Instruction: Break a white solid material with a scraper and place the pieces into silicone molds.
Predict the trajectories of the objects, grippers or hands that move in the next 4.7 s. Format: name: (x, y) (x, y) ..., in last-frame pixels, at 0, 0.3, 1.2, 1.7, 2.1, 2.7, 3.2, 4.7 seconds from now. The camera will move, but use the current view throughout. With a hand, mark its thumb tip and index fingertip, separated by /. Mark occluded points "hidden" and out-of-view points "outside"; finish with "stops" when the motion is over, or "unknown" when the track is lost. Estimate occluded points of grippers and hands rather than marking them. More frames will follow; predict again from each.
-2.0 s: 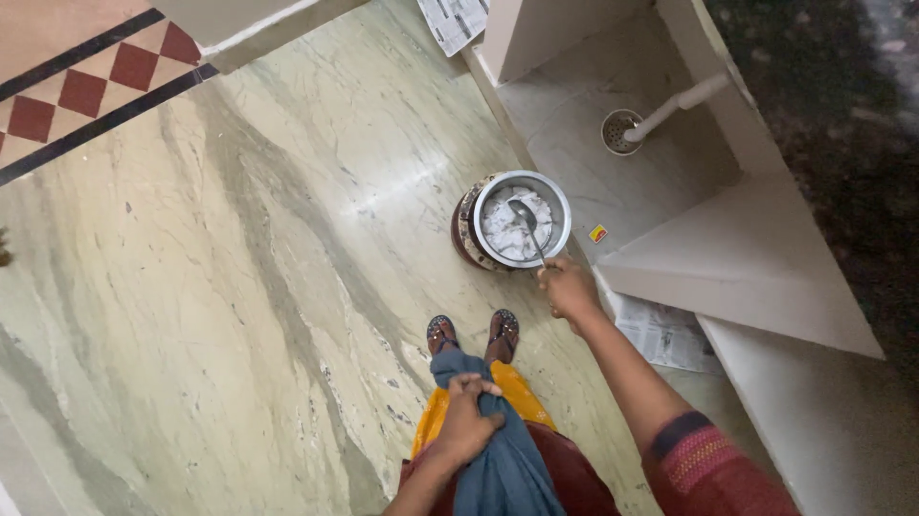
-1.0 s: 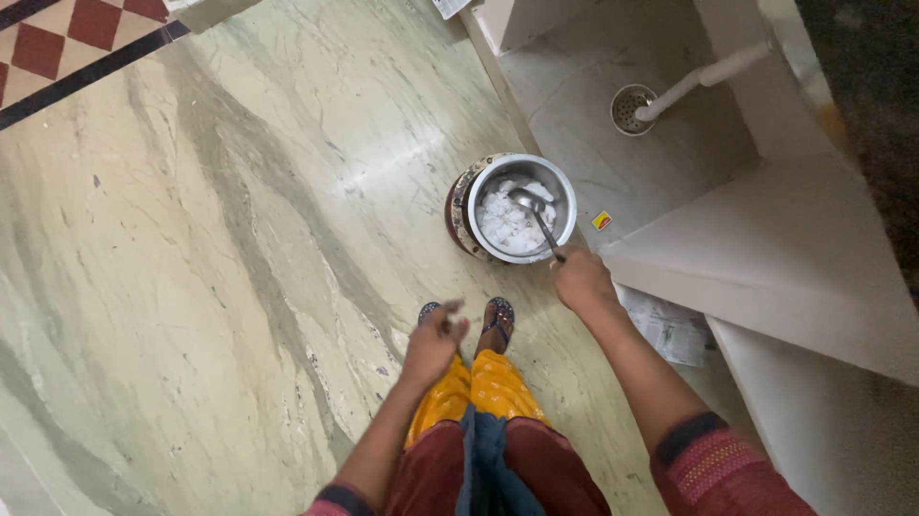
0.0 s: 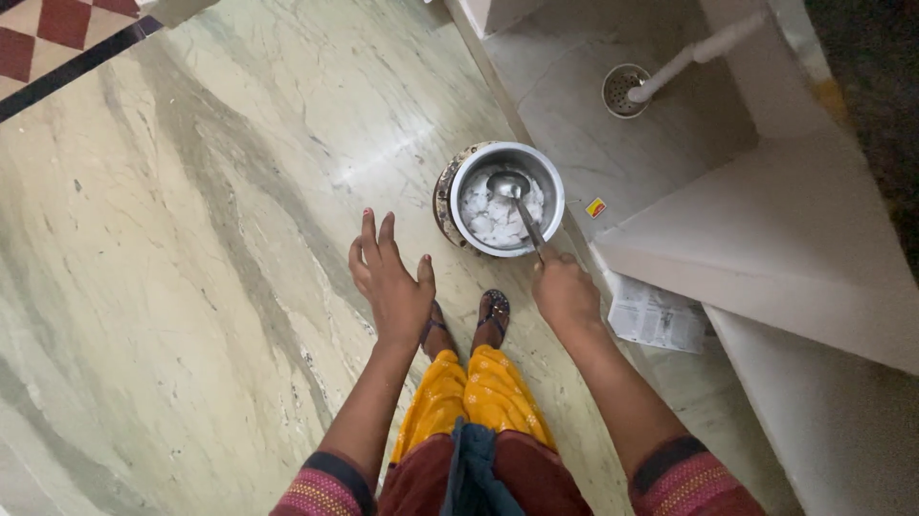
steel ladle: (526, 216) (530, 243) (530, 225) (510, 228) (530, 213) (499, 223) (530, 221) (517, 243)
right hand: (538, 267)/(544, 254) (538, 275)/(543, 264) (535, 268)/(542, 257) (525, 283)/(528, 268) (538, 262)/(545, 248) (509, 269)/(513, 253) (541, 258)/(544, 244) (527, 274)/(530, 270)

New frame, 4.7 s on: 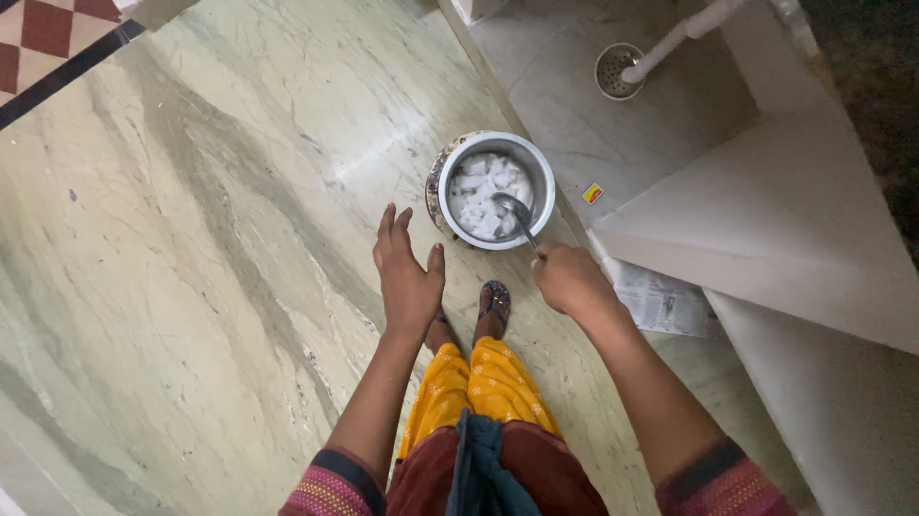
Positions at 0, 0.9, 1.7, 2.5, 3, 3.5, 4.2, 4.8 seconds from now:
steel ladle: (524, 231) (518, 192) (503, 139) (505, 188) (512, 199) (495, 192) (509, 195) (511, 156)
right hand: (535, 261)/(539, 258) (536, 228)/(534, 221) (534, 171)/(522, 160) (521, 228)/(526, 220) (526, 234)/(532, 227) (505, 233)/(509, 221) (517, 231)/(523, 218) (522, 197)/(524, 182)

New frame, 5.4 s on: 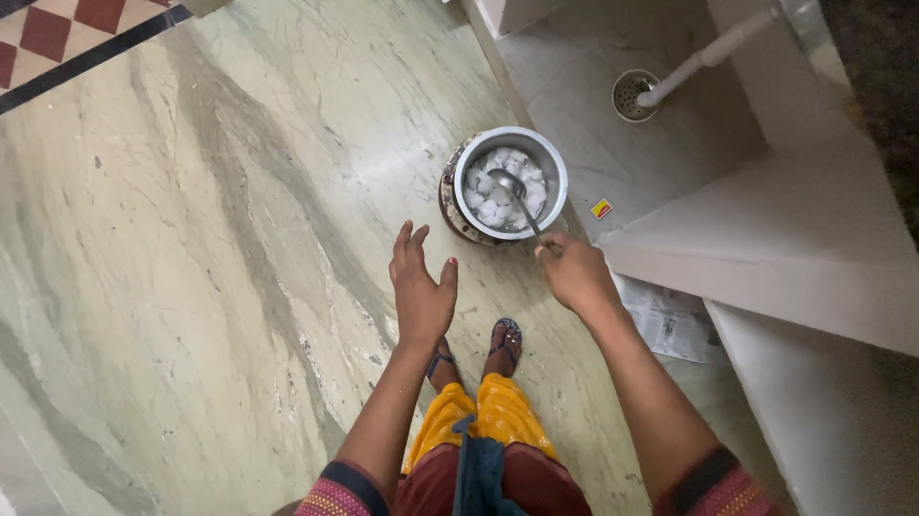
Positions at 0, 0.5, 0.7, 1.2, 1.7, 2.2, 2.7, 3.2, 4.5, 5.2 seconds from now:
steel ladle: (524, 209) (548, 201) (543, 217) (539, 210) (522, 199) (530, 206) (530, 201) (530, 201) (541, 225) (783, 240)
left hand: (452, 264)/(424, 226) (451, 266)/(422, 230) (451, 267)/(423, 230) (449, 267)/(421, 231) (448, 267)/(418, 233) (448, 269)/(419, 234) (449, 270)/(420, 236) (452, 272)/(423, 237) (462, 290)/(439, 254) (478, 397)/(501, 389)
right hand: (537, 251)/(545, 242) (550, 239)/(559, 227) (548, 249)/(556, 239) (549, 242)/(558, 233) (529, 237)/(533, 228) (537, 243)/(543, 230) (540, 235)/(544, 227) (546, 227)/(543, 229) (558, 280)/(559, 265) (881, 406)/(814, 400)

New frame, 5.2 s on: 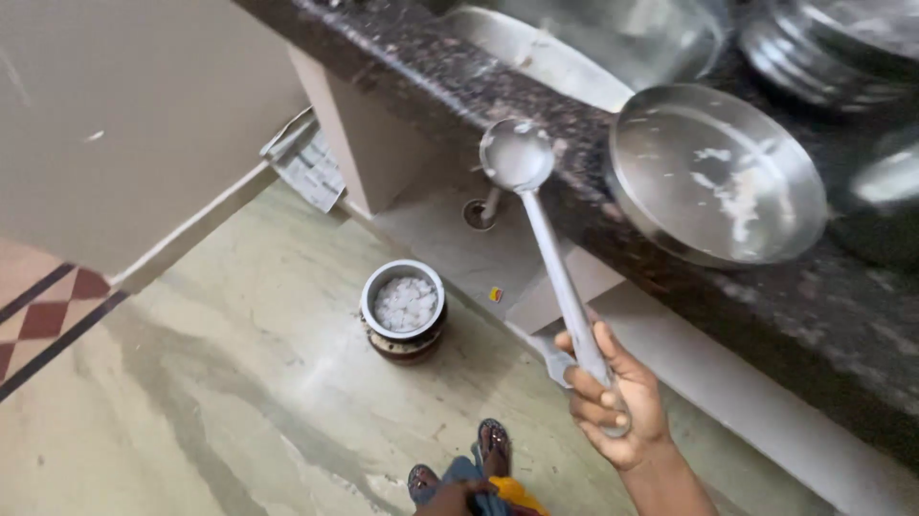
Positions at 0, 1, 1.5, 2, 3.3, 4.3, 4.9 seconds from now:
steel ladle: (553, 265) (610, 200) stops
left hand: (475, 510)/(491, 490) (576, 498)/(597, 499) outside outside outside outside outside
right hand: (601, 331)/(562, 348) (793, 361)/(743, 361) outside outside outside outside outside

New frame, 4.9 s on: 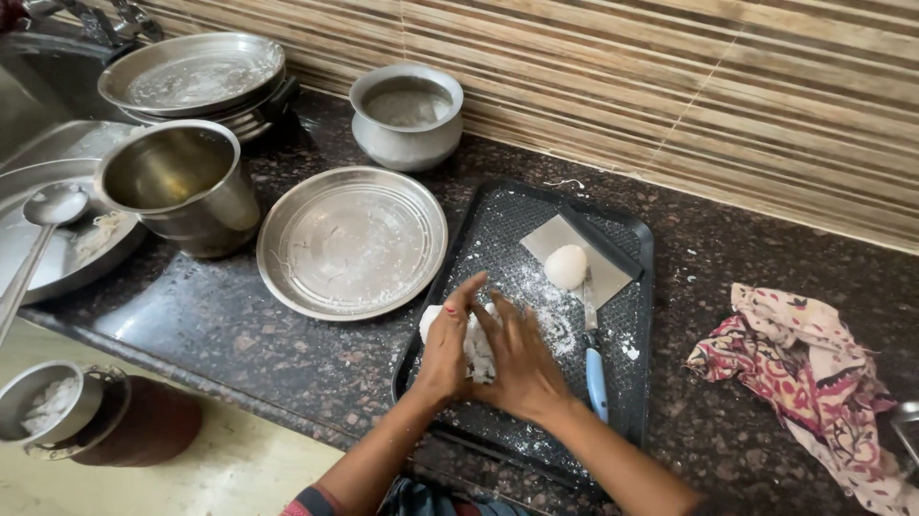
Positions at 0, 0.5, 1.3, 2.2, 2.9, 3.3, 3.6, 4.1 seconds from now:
small white lump: (429, 322) hidden hidden (481, 264) stops
handful of white shavings: (480, 344) (462, 328) (467, 327) (460, 323) (461, 308) (475, 315) (473, 307) (451, 304)
left hand: (452, 306)/(478, 276) (435, 289)/(466, 259) (451, 287)/(474, 273) (472, 243)/(477, 239) (463, 277)/(494, 280) (463, 282)/(491, 279) (460, 275)/(490, 271) (432, 272)/(465, 266)
right hand: (454, 395)/(475, 295) (456, 339)/(460, 301) (468, 344)/(480, 319) (466, 328)/(480, 326) (468, 278)/(472, 285) (587, 276)/(591, 269) (657, 362)/(631, 337) (614, 330)/(603, 325)

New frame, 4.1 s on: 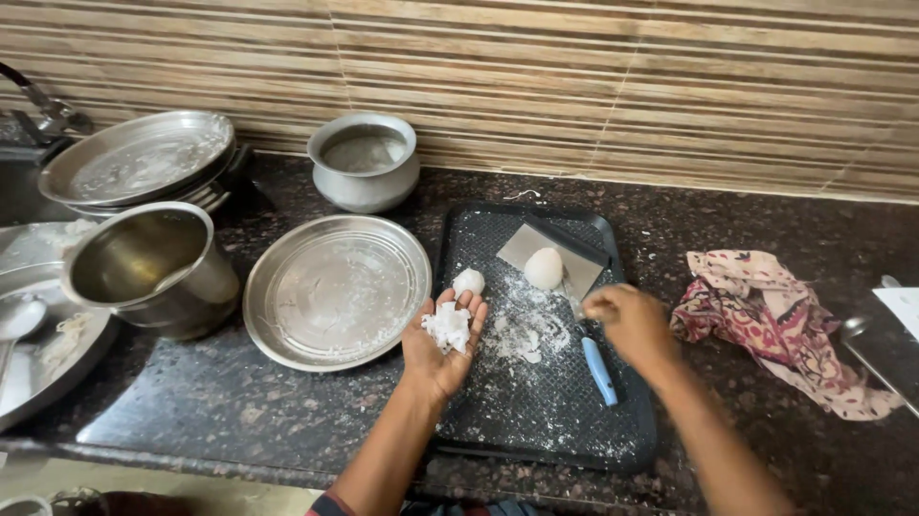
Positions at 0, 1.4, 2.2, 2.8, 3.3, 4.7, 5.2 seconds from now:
handful of white shavings: (447, 327) (431, 320) (435, 336) (430, 339) (430, 338) outside outside
small pinch of white shavings: (517, 337) (500, 330) (516, 338) (499, 330) (485, 324) outside outside
left hand: (422, 301)/(452, 289) (406, 296)/(431, 286) (408, 314)/(432, 300) (402, 320)/(423, 301) (396, 320)/(421, 305) outside outside
right hand: (596, 316)/(586, 314) (513, 371)/(474, 358) (517, 329)/(507, 325) (488, 349)/(488, 342) (478, 296)/(475, 303) outside outside

